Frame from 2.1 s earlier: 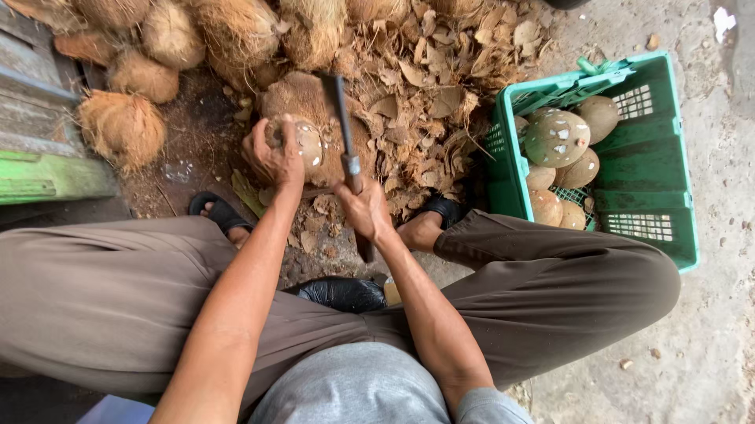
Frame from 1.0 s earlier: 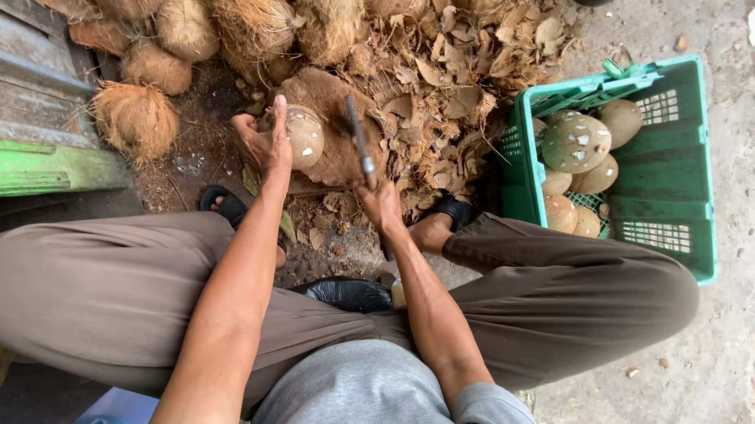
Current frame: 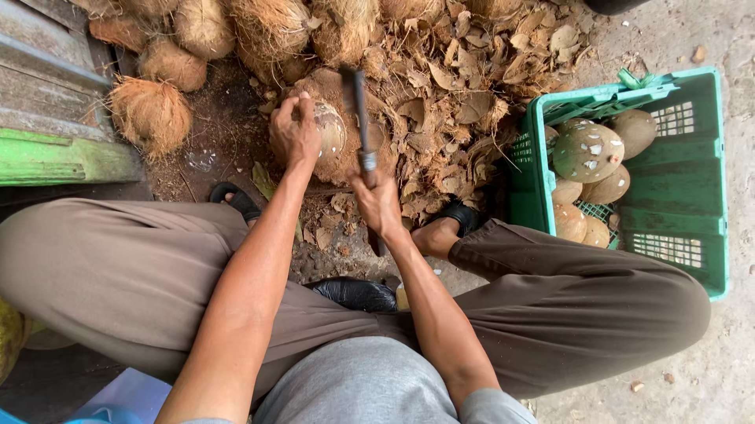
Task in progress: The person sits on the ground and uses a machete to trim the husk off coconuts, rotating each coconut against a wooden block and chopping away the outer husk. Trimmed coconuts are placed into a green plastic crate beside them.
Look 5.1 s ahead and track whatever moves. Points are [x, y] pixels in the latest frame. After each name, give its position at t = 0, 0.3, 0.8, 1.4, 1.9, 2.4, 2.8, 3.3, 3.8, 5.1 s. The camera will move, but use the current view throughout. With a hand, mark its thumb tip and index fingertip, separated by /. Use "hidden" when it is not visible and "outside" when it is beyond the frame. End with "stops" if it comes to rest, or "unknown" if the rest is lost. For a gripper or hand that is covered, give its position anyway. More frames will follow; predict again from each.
machete with wooden handle: [367, 158] [385, 140] [362, 157] [349, 162] [368, 168] [348, 164] [350, 167] [364, 169] [361, 157] [364, 159]
partly shelled coconut with white spots: [315, 131] [315, 130] [311, 131] [305, 135] [307, 135] [304, 134] [305, 138] [306, 138] [302, 142] [301, 142]
left hand: [301, 93]/[305, 107] [304, 94]/[305, 105] [298, 96]/[302, 108] [296, 102]/[297, 106] [295, 97]/[298, 111] [294, 100]/[297, 113] [296, 100]/[300, 105] [299, 98]/[303, 111] [297, 111]/[282, 114] [298, 115]/[286, 108]
right hand: [347, 173]/[361, 189] [360, 165]/[363, 182] [346, 170]/[352, 184] [344, 177]/[347, 185] [352, 177]/[358, 193] [340, 176]/[344, 190] [351, 181]/[351, 192] [352, 187]/[360, 198] [345, 176]/[362, 194] [350, 175]/[360, 190]

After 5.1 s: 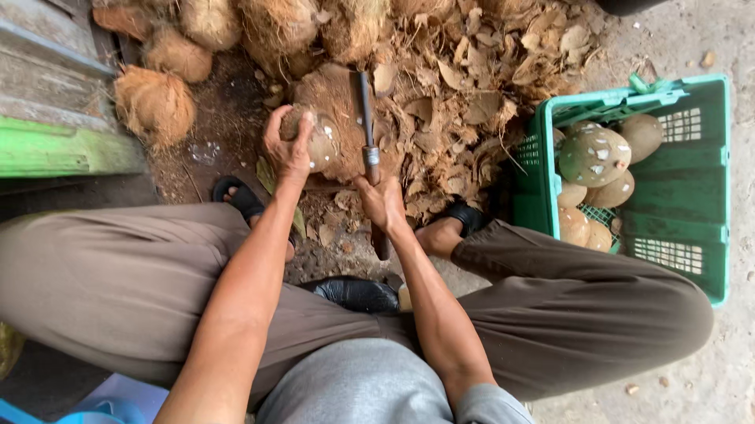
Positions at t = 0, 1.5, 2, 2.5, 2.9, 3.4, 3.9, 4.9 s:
machete with wooden handle: [372, 158] [363, 170] [369, 177] [375, 161] [382, 153] [361, 160] [362, 152] [361, 168]
left hand: [306, 112]/[294, 104] [305, 105]/[295, 109] [323, 112]/[271, 111] [303, 93]/[302, 102] [312, 88]/[309, 104] [313, 91]/[305, 103] [313, 94]/[304, 105] [309, 108]/[297, 107]
right hand: [357, 174]/[366, 189] [357, 186]/[363, 201] [354, 197]/[363, 208] [358, 180]/[368, 194] [355, 170]/[362, 186] [346, 174]/[358, 191] [351, 170]/[358, 185] [345, 185]/[351, 201]

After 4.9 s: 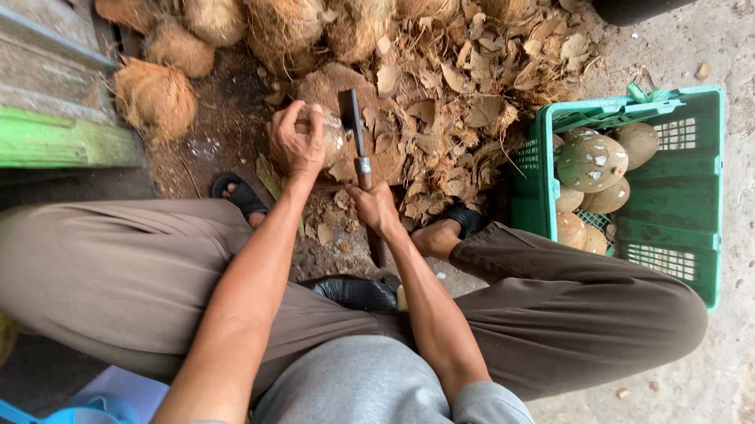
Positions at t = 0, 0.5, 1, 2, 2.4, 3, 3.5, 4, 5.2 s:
machete with wooden handle: [363, 168] [383, 145] [369, 168] [379, 160] [375, 165] [374, 173] [371, 175] [397, 152] [375, 170]
partly shelled coconut with white spots: [313, 137] [310, 134] [313, 137] [315, 135] [319, 137] [323, 140] [326, 143] [327, 145] [320, 140]
left hand: [314, 107]/[302, 105] [307, 104]/[297, 107] [310, 107]/[298, 101] [338, 127]/[301, 99] [320, 108]/[298, 113] [329, 115]/[306, 109] [336, 126]/[312, 112] [337, 133]/[314, 110] [324, 113]/[303, 105]
right hand: [348, 185]/[353, 200] [361, 167]/[368, 183] [355, 189]/[361, 202] [365, 176]/[369, 189] [361, 182]/[372, 197] [364, 187]/[370, 202] [363, 190]/[365, 201] [373, 174]/[378, 189] [355, 183]/[365, 193]

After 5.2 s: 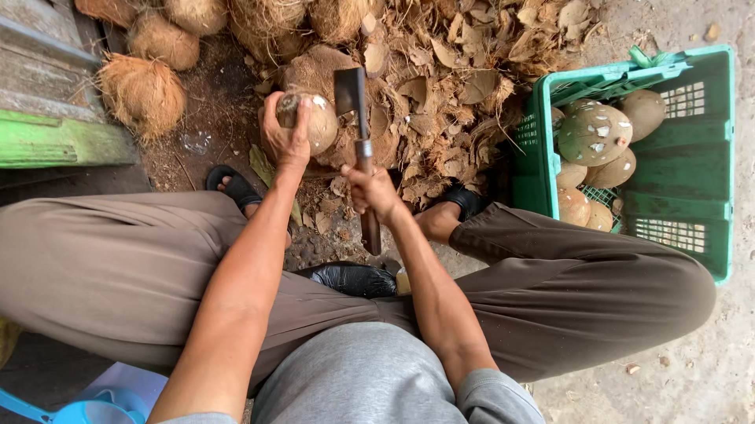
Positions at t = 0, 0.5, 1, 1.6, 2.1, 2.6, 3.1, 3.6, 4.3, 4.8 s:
machete with wooden handle: [365, 152] [358, 155] [380, 153] [369, 147] [356, 138] [351, 137] [368, 120] [349, 144] stops
left hand: [308, 95]/[287, 88] [318, 98]/[284, 89] [316, 109]/[288, 89] [289, 78]/[287, 90] [293, 68]/[297, 86] [289, 72]/[294, 89] [291, 66]/[289, 90] [290, 69]/[290, 90] [286, 71]/[286, 93] [286, 75]/[286, 95]
right hand: [345, 167]/[356, 176] [344, 173]/[349, 187] [391, 167]/[389, 168] [362, 166]/[373, 165] [344, 150]/[359, 171] [335, 148]/[349, 167] [348, 144]/[359, 166] [343, 151]/[345, 164] [339, 149]/[344, 164] [338, 153]/[345, 174]

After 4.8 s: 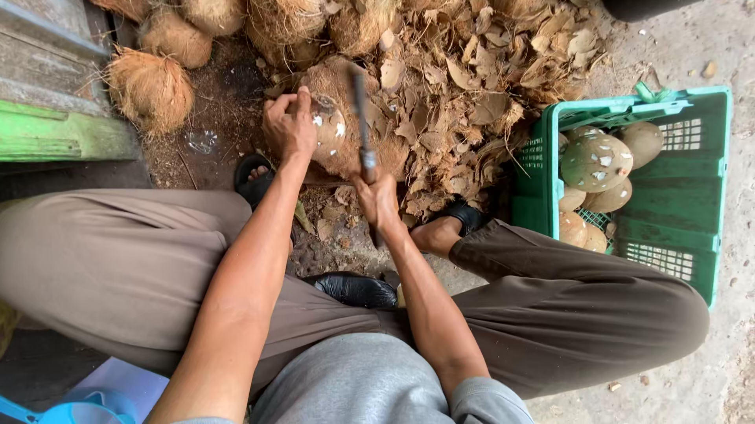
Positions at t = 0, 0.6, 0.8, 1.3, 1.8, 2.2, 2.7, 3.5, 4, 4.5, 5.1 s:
machete with wooden handle: [367, 155] [392, 151] [393, 149] [380, 160] [385, 171] [381, 154] [386, 153] [377, 159] [403, 153] [378, 162] [385, 154]
partly shelled coconut with white spots: [315, 125] [316, 124] [325, 130] [336, 130] [329, 132] [322, 128] [326, 130] [328, 130] [322, 127] [331, 127] [331, 129]
left hand: [305, 86]/[302, 105] [337, 116]/[304, 89] [330, 109]/[307, 96] [340, 101]/[324, 97] [335, 102]/[323, 89] [330, 101]/[307, 99] [333, 108]/[313, 100] [328, 105]/[309, 101] [332, 101]/[299, 91] [337, 89]/[324, 97] [337, 89]/[326, 97]
right hand: [351, 167]/[356, 187] [375, 164]/[380, 178] [375, 166]/[387, 184] [369, 175]/[373, 191] [372, 185]/[382, 202] [364, 172]/[375, 190] [372, 174]/[377, 186] [361, 177]/[365, 191] [389, 168]/[396, 183] [365, 176]/[376, 194] [370, 174]/[380, 192]

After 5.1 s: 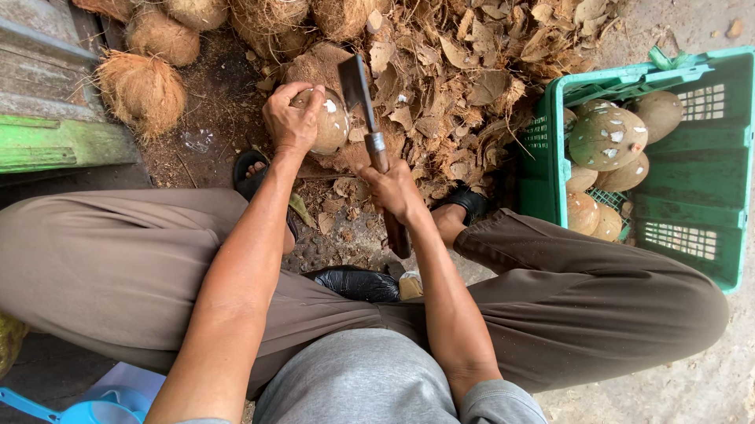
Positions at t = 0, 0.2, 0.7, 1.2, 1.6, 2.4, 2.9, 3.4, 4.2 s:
machete with wooden handle: [375, 145] [392, 130] [387, 141] [382, 139] [368, 156] [392, 144] [373, 142] [390, 145] [369, 152]
left hand: [321, 79]/[312, 88] [320, 84]/[313, 91] [299, 77]/[301, 93] [313, 85]/[306, 93] [314, 90]/[306, 91] [316, 89]/[288, 93] [314, 93]/[289, 100] [318, 90]/[297, 86] [318, 89]/[307, 92]
right hand: [361, 166]/[373, 184] [366, 154]/[373, 173] [369, 158]/[376, 175] [364, 160]/[369, 179] [356, 176]/[368, 196] [370, 165]/[382, 183] [357, 166]/[368, 183] [378, 161]/[387, 177] [357, 177]/[361, 188]

